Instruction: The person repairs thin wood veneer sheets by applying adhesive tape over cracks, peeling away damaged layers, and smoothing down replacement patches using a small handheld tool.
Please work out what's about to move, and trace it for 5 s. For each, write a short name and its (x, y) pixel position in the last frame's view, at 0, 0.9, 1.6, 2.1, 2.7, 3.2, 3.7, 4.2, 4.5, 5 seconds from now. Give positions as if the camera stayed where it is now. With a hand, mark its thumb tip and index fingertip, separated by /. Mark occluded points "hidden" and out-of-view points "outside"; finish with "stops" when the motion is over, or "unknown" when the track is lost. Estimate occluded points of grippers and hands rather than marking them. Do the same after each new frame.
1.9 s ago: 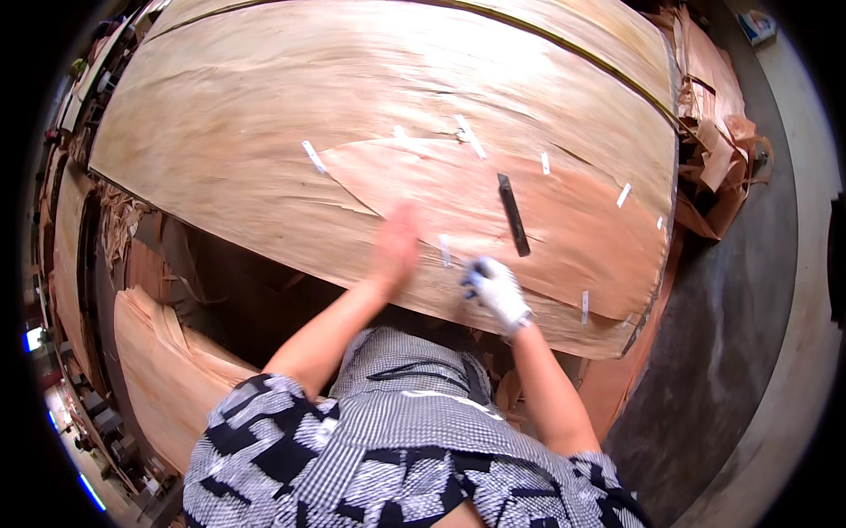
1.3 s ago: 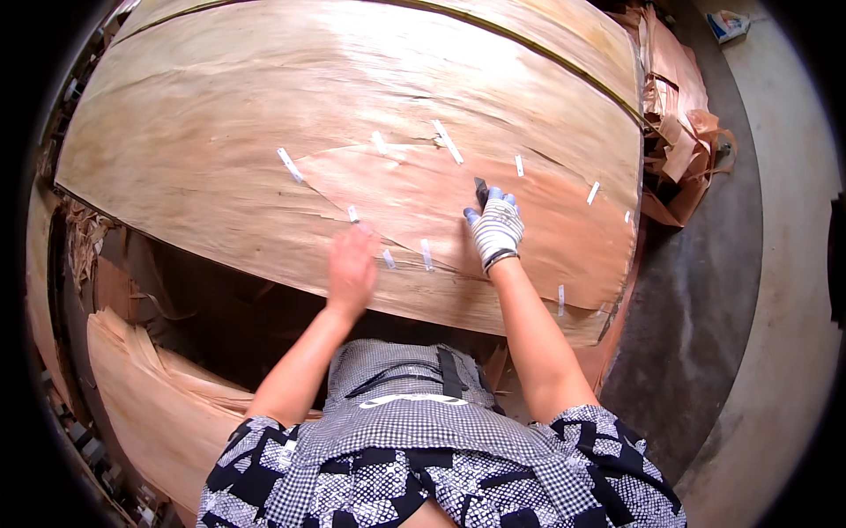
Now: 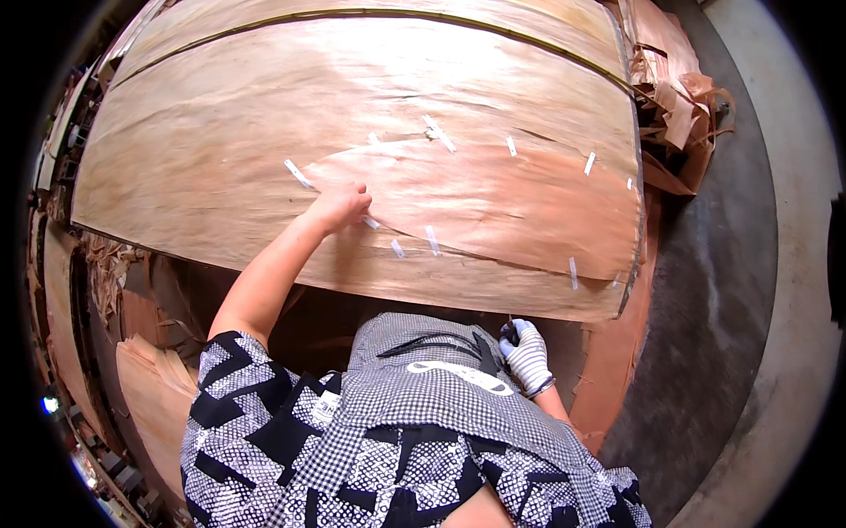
black utility knife: (510, 331) (509, 342) (543, 343) hidden hidden hidden hidden hidden hidden hidden
veneer sheet with taped patch: (370, 112) (370, 112) (489, 125) (555, 153) (562, 68) (529, 48) (530, 69) (532, 90) (532, 69) (532, 69)
bunch of veneer offcuts: hidden hidden hidden hidden (583, 207) (555, 195) (602, 322) hidden hidden hidden
left hand: (357, 215)/(359, 211) (340, 211)/(333, 189) (503, 327)/(532, 294) (525, 263)/(528, 259) (637, 143)/(638, 131) (664, 150)/(668, 137) (590, 237)/(588, 225) (593, 273)/(584, 260) (751, 273)/(746, 273) (814, 229)/(810, 253)
right hand: (503, 341)/(509, 328) (502, 348)/(506, 338) (536, 345)/(541, 345) (584, 350)/(586, 349) (556, 245)/(556, 213) (561, 194)/(564, 186) (610, 407)/(611, 404) (605, 415)/(605, 413) (653, 305)/(653, 299) (681, 274)/(679, 270)

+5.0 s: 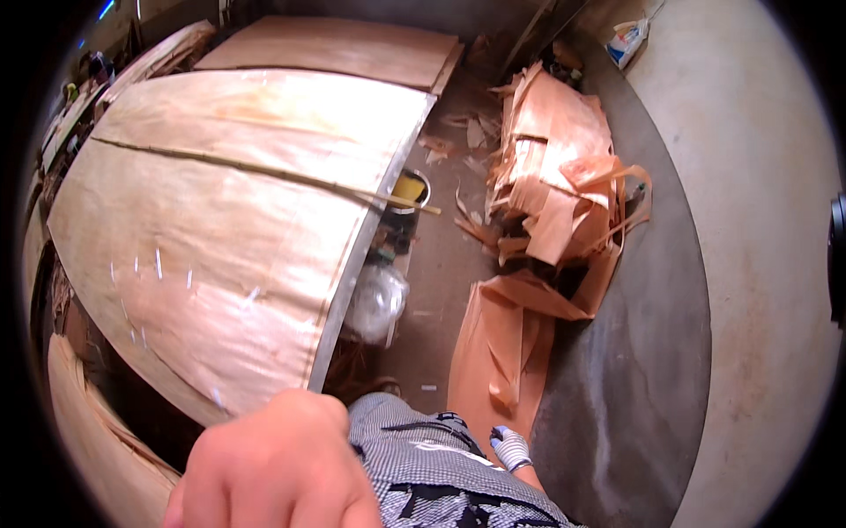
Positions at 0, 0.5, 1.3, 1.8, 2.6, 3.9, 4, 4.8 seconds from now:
black utility knife: hidden hidden hidden hidden hidden (436, 147) (440, 140) (468, 33)
veneer sheet with taped patch: (225, 191) (225, 191) (225, 191) (180, 239) (193, 198) (249, 131) (253, 125) (321, 62)
long bamboo pole: (251, 168) (251, 168) (232, 223) (324, 470) (247, 365) (391, 112) (395, 106) hidden
left hand: outside outside/(684, 500) (379, 386)/(389, 344) (249, 442)/(237, 443) (203, 315)/(188, 305) (301, 271)/(300, 269) (305, 258)/(304, 256) (403, 99)/(403, 103)
right hand: (490, 439)/(494, 431) (443, 246)/(437, 241) (380, 285)/(368, 278) (487, 345)/(479, 341) (479, 338)/(474, 343) (402, 129)/(406, 140) (406, 121)/(409, 132) (460, 34)/(460, 37)

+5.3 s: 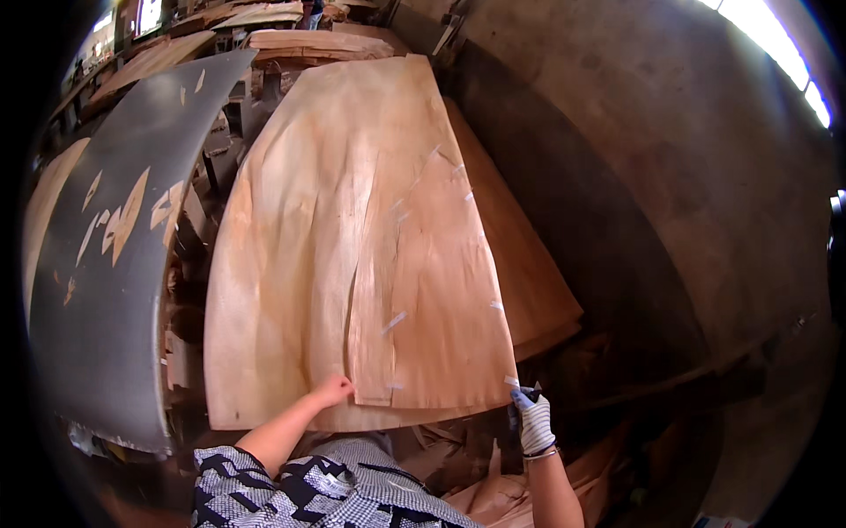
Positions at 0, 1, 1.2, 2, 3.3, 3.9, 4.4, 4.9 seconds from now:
black utility knife: (531, 395) (572, 326) (565, 329) (547, 344) (542, 348) (540, 354) (545, 358) (551, 362)
veneer sheet with taped patch: (364, 244) (440, 243) (435, 249) (420, 257) (410, 333) (419, 336) (432, 244) (432, 244)
long bamboo pole: hidden hidden hidden hidden hidden hidden (522, 384) (548, 357)
left hand: (350, 388)/(347, 390) (390, 379)/(384, 380) (411, 373)/(399, 375) (370, 399)/(370, 393) (376, 407)/(379, 410) (371, 410)/(374, 413) (474, 387)/(470, 379) (467, 393)/(463, 378)
right hand: (513, 393)/(514, 395) (561, 324)/(562, 327) (557, 328)/(558, 329) (540, 344)/(542, 345) (542, 349)/(539, 347) (539, 354)/(539, 348) (533, 418)/(532, 415) (546, 360)/(547, 363)

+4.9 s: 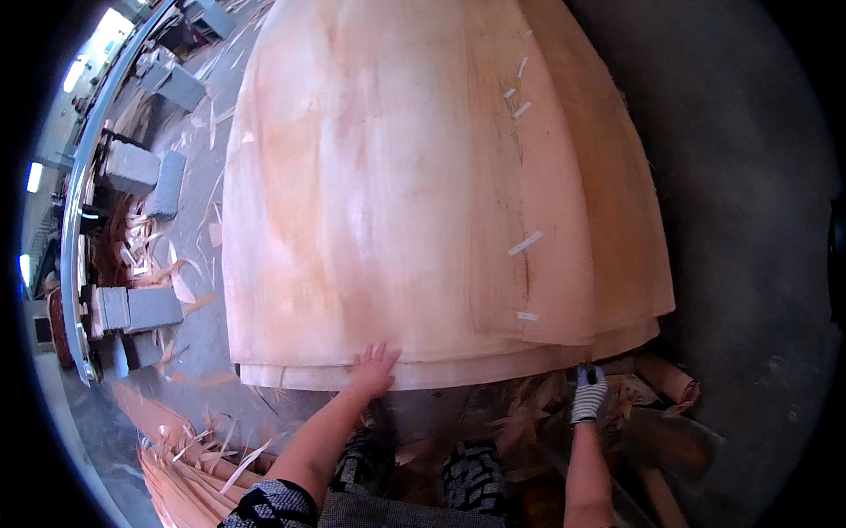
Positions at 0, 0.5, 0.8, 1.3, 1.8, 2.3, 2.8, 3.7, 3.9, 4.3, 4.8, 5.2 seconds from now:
black utility knife: (588, 375) (631, 356) (656, 389) (534, 476) (375, 388) (357, 396) hidden hidden hidden hidden (112, 372) (92, 360)
long bamboo pole: (590, 360) (603, 184) (610, 134) (533, 98) (290, 91) (346, 79) (341, 163) (332, 152) (309, 124) (172, 61) (54, 210) (44, 275)
left hand: (389, 382)/(397, 352) (380, 374)/(379, 352) (381, 426)/(378, 418) (314, 451)/(316, 445) (240, 380)/(248, 374) (226, 285)/(237, 274) (260, 170)/(272, 160) (196, 247)/(195, 246) (182, 288)/(186, 284) (178, 332)/(185, 320) (151, 388)/(158, 381) (136, 426)/(140, 422)
right hand: (579, 367)/(583, 369) (625, 346)/(623, 358) (651, 386)/(650, 392) (513, 466)/(514, 469) (354, 377)/(362, 396) (338, 378)/(342, 401) (196, 425)/(203, 437) (179, 414)/(188, 424) (183, 409)/(188, 415) (175, 416)/(185, 426) (96, 330)/(101, 339) (79, 337)/(85, 341)

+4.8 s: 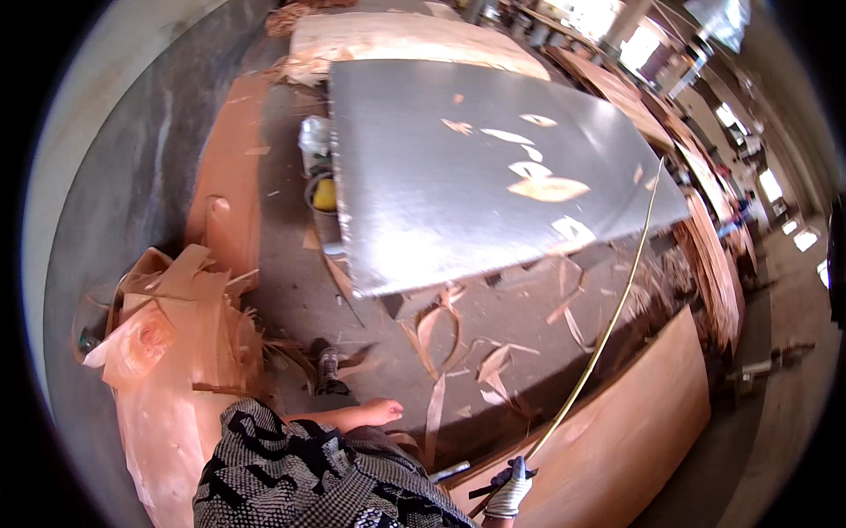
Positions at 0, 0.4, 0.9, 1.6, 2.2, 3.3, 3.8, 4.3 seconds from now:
black utility knife: (492, 487) (418, 328) (334, 182) (311, 72) (289, 57) hidden hidden hidden
long bamboo pole: (617, 317) (529, 189) (428, 111) (360, 33) (338, 30) (335, 45) stops
torn veneer strips: hidden (324, 63) (324, 63) (324, 63) (324, 63) (324, 78) (299, 107) (305, 88)
cracked veneer sheet: (410, 37) (410, 37) (410, 37) (410, 37) (410, 37) (410, 37) (410, 37) (338, 63)
left hand: (402, 417)/(402, 410) (289, 315)/(292, 311) (296, 186)/(296, 196) (252, 96)/(254, 101) (263, 57)/(261, 62) (282, 44)/(282, 46) (281, 47)/(281, 49) (290, 46)/(289, 47)
right hand: (522, 460)/(514, 467) (442, 290)/(435, 299) (356, 165)/(361, 172) (307, 68)/(310, 71) (285, 50)/(285, 55) (336, 73)/(339, 75) (291, 103)/(290, 109) (321, 90)/(324, 94)

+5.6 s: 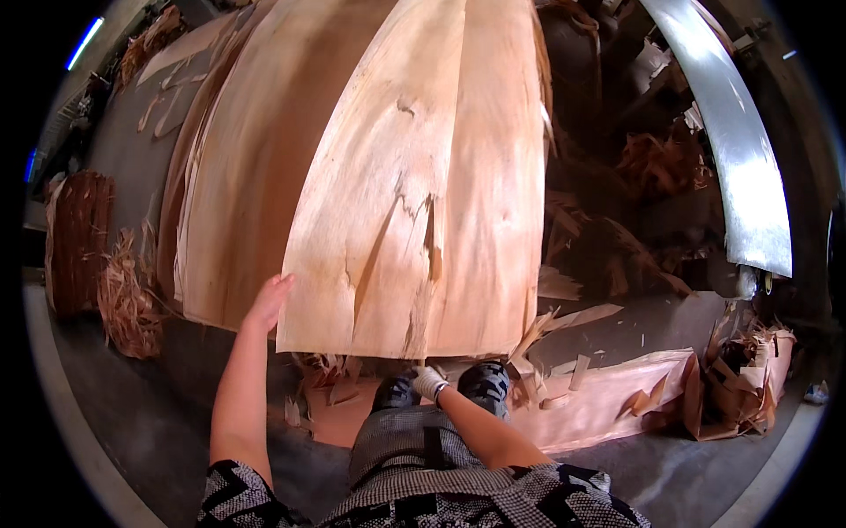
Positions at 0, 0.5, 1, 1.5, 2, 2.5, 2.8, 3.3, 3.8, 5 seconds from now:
black utility knife: hidden (426, 393) (532, 394) (591, 427) (693, 412) (781, 332) (796, 299) (793, 278) (781, 287) (780, 231)
long bamboo pole: (423, 362) (423, 257) (497, 173) (599, 182) (740, 233) (801, 205) (809, 203) (800, 192) (783, 193) (776, 178)
cracked veneer sheet: (423, 185) (363, 185) (292, 191) (390, 165) (621, 171) (732, 154) (759, 150) (757, 152) (761, 163) (745, 151)
left hand: (287, 283)/(295, 284) (300, 302)/(293, 301) (247, 335)/(262, 323) (307, 364)/(319, 355) (433, 346)/(440, 343) (601, 257)/(604, 260) (666, 223)/(668, 226) (684, 225)/(685, 225) (715, 262)/(704, 257) (739, 220)/(731, 214)
right hand: (407, 381)/(404, 373) (418, 361)/(423, 356) (530, 343)/(540, 345) (607, 380)/(611, 385) (711, 376)/(709, 377) (789, 301)/(789, 304) (802, 271)/(803, 274) (796, 254)/(798, 256) (782, 265)/(782, 268) (777, 228)/(778, 230)

